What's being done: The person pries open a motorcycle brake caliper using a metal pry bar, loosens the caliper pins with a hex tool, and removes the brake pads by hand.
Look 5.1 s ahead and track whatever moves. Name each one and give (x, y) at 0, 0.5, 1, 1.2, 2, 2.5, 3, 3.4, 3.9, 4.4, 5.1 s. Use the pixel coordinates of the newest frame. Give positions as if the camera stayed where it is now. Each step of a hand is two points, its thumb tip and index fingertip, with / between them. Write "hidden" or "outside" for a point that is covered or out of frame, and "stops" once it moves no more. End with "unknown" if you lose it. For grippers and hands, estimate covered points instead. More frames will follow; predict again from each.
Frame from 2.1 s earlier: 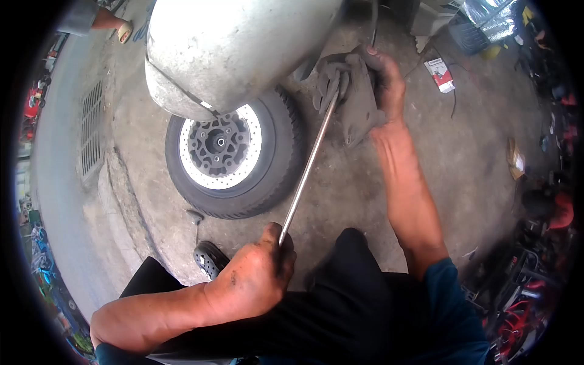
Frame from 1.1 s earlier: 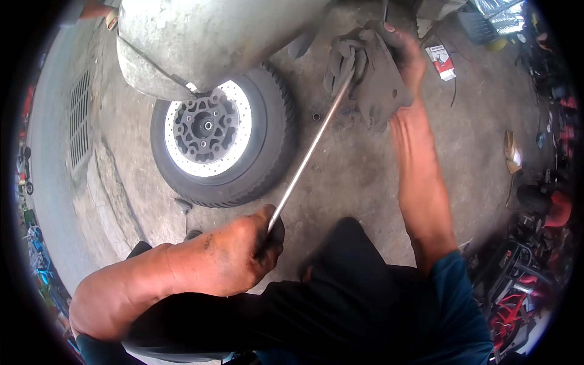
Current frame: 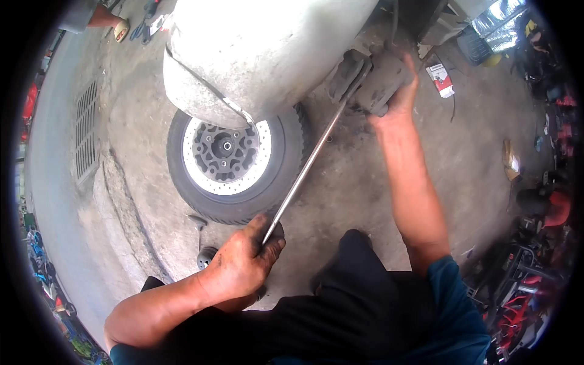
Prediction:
metal pry bar: (308, 162) (307, 165) (312, 161) (314, 173) (324, 187) (330, 194) (322, 197) (319, 198) (316, 196) (298, 198) (305, 192)
gray brake caliper: (372, 78) (371, 79) (366, 88) (378, 86) (378, 98) (379, 106) (378, 102) (379, 101) (378, 73) stops
left hand: (279, 245)/(278, 230) (279, 246)/(277, 233) (286, 245)/(275, 219) (290, 277)/(282, 228) unknown
right hand: (397, 45)/(366, 40) (394, 46)/(368, 47) (391, 55)/(370, 55) (400, 49)/(378, 54) unknown

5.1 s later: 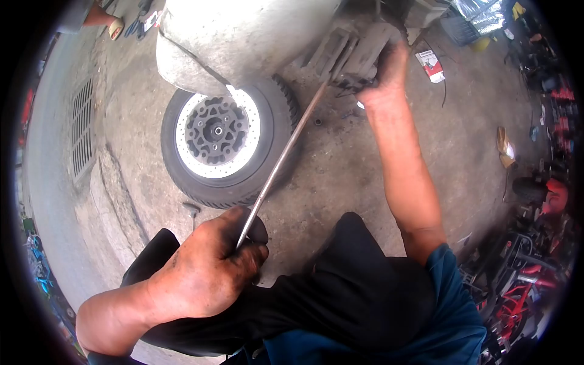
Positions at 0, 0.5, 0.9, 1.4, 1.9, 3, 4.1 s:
metal pry bar: (284, 155) (299, 155) (323, 157) (330, 167) (343, 168) (347, 161) (320, 159)
gray brake caliper: (356, 53) (351, 54) (350, 55) (343, 65) (345, 71) (354, 78) (356, 62)
left hand: (258, 252)/(259, 246) (297, 247)/(292, 241) (341, 234)/(333, 237) (346, 233)/(341, 236) (366, 230)/(361, 232) (365, 227)/(358, 226) (324, 240)/(321, 237)
right hand: (385, 26)/(361, 19) (381, 26)/(355, 23) (380, 26)/(355, 25) (382, 26)/(357, 21) (378, 28)/(351, 31) (377, 29)/(350, 34) (381, 32)/(356, 28)

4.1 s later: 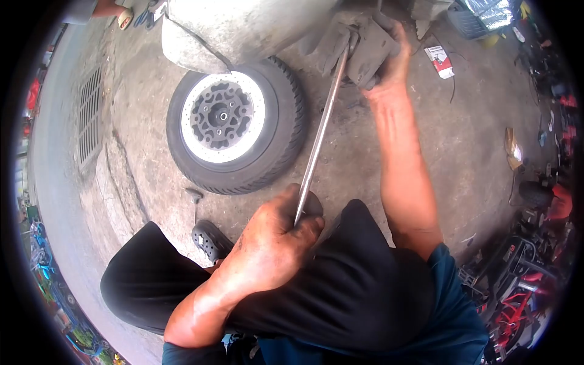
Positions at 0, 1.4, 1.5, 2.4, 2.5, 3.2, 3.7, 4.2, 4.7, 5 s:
metal pry bar: (319, 139) (318, 141) (315, 140) (324, 144) (323, 149) (295, 136) (293, 144) (311, 159) (287, 185) (298, 195)
gray brake caliper: (360, 47) (355, 53) (355, 53) (367, 69) (369, 69) (361, 41) (360, 44) (371, 66) (383, 62) (384, 64)
left hand: (320, 223)/(317, 220) (314, 230)/(309, 224) (309, 229)/(304, 223) (304, 234)/(302, 232) (304, 237)/(301, 237) (269, 222)/(269, 218) (255, 236)/(259, 228) (267, 238)/(264, 232) (256, 209)/(253, 197) (279, 213)/(281, 203)
right hand: (385, 19)/(360, 15) (378, 18)/(354, 20) (380, 17)/(355, 17) (383, 25)/(357, 30) (389, 27)/(364, 29) (384, 8)/(352, 9) (385, 10)/(359, 9) (387, 16)/(362, 18) (395, 25)/(379, 28) (408, 27)/(388, 30)

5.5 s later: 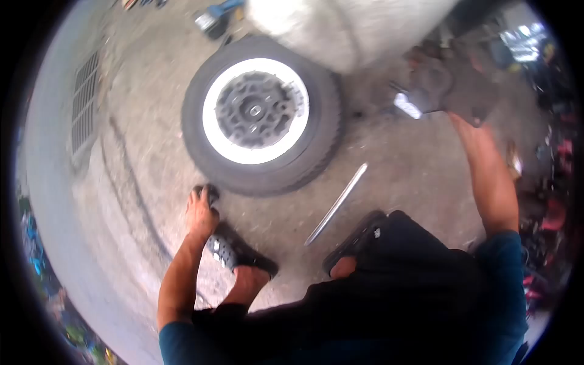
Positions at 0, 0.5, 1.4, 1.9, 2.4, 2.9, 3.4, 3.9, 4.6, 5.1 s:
gray brake caliper: (449, 84) (451, 88) (446, 89) (461, 97) (471, 102) (465, 102) (462, 102) (465, 102) stops
T-handle hex key: (209, 194) (194, 199) (177, 188) (206, 244) (479, 128) (460, 113) (483, 120) (517, 125) (546, 152) (465, 130)
left hand: (210, 210)/(208, 185) (176, 208)/(171, 205) (179, 188)/(176, 185) (193, 228)/(175, 210) (424, 140)/(429, 112) (412, 118)/(420, 95) (413, 150)/(465, 135) (485, 193)/(494, 174) (534, 179)/(484, 41) (436, 161)/(409, 110)
right hand: (467, 50)/(450, 53) (464, 51)/(449, 53) (462, 50)/(438, 50) (472, 56)/(460, 68) (478, 60)/(471, 75) (473, 59)/(467, 65) (468, 61)/(459, 61) (467, 61)/(459, 57) (470, 67)/(463, 60) (473, 61)/(460, 53)

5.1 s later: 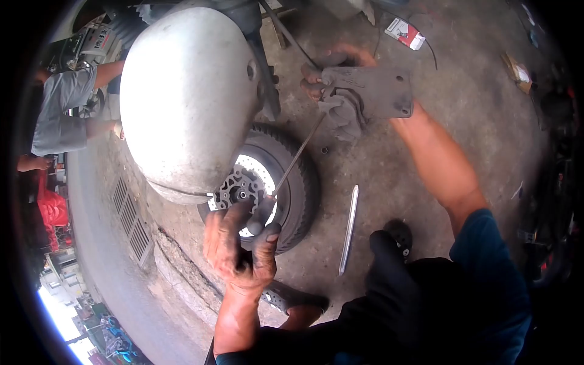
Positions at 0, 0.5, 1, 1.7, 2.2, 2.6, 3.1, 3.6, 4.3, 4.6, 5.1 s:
gray brake caliper: (360, 97) (355, 99) (346, 102) (342, 97) (346, 93) (334, 99) (344, 96) stops
T-handle hex key: (273, 195) (280, 185) (270, 171) (270, 165) (270, 168) (262, 162) (265, 169) (260, 166) (264, 170) stops
left hand: (275, 226)/(245, 199) (277, 220)/(246, 188) (254, 177)/(248, 163) (274, 196)/(245, 171) (260, 187)/(247, 169) (237, 176)/(251, 167) (232, 180)/(255, 172) (256, 188)/(242, 173) (253, 190)/(244, 180) (242, 177)/(241, 166) (238, 183)/(248, 169)
right hand: (330, 52)/(313, 60) (328, 66)/(317, 64) (313, 64)/(311, 75) (316, 59)/(312, 69) (322, 54)/(314, 64) (310, 61)/(303, 71) (313, 56)/(318, 74) (313, 51)/(308, 65) stops

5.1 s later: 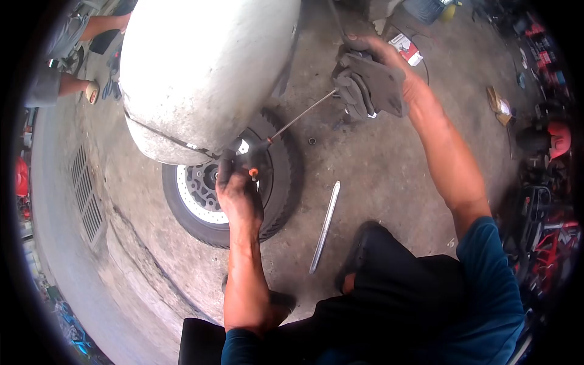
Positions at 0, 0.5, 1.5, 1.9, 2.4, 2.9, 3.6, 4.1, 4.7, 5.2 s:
gray brake caliper: (368, 84) (364, 83) (366, 86) (366, 87) (368, 86) (371, 77) (375, 78) (376, 82) (366, 89) (356, 92)
T-handle hex key: (270, 141) (265, 135) (329, 122) (337, 113) (335, 173) (306, 187) (281, 172) (290, 155) (282, 153) (277, 153)
left hand: (235, 155)/(246, 141) (252, 155)/(245, 145) (334, 107)/(320, 96) (337, 97)/(326, 89) (329, 160)/(324, 158) (305, 182)/(302, 182) (290, 180)/(279, 166) (293, 172)/(285, 158) (271, 139)/(275, 151) (272, 136)/(277, 151)
right hand: (353, 37)/(341, 48) (352, 38)/(338, 51) (351, 39)/(342, 49) (354, 35)/(340, 45) (351, 38)/(343, 57) (357, 35)/(339, 47) (358, 42)/(342, 41) (360, 54)/(347, 41) (354, 43)/(339, 57) (340, 44)/(325, 52)

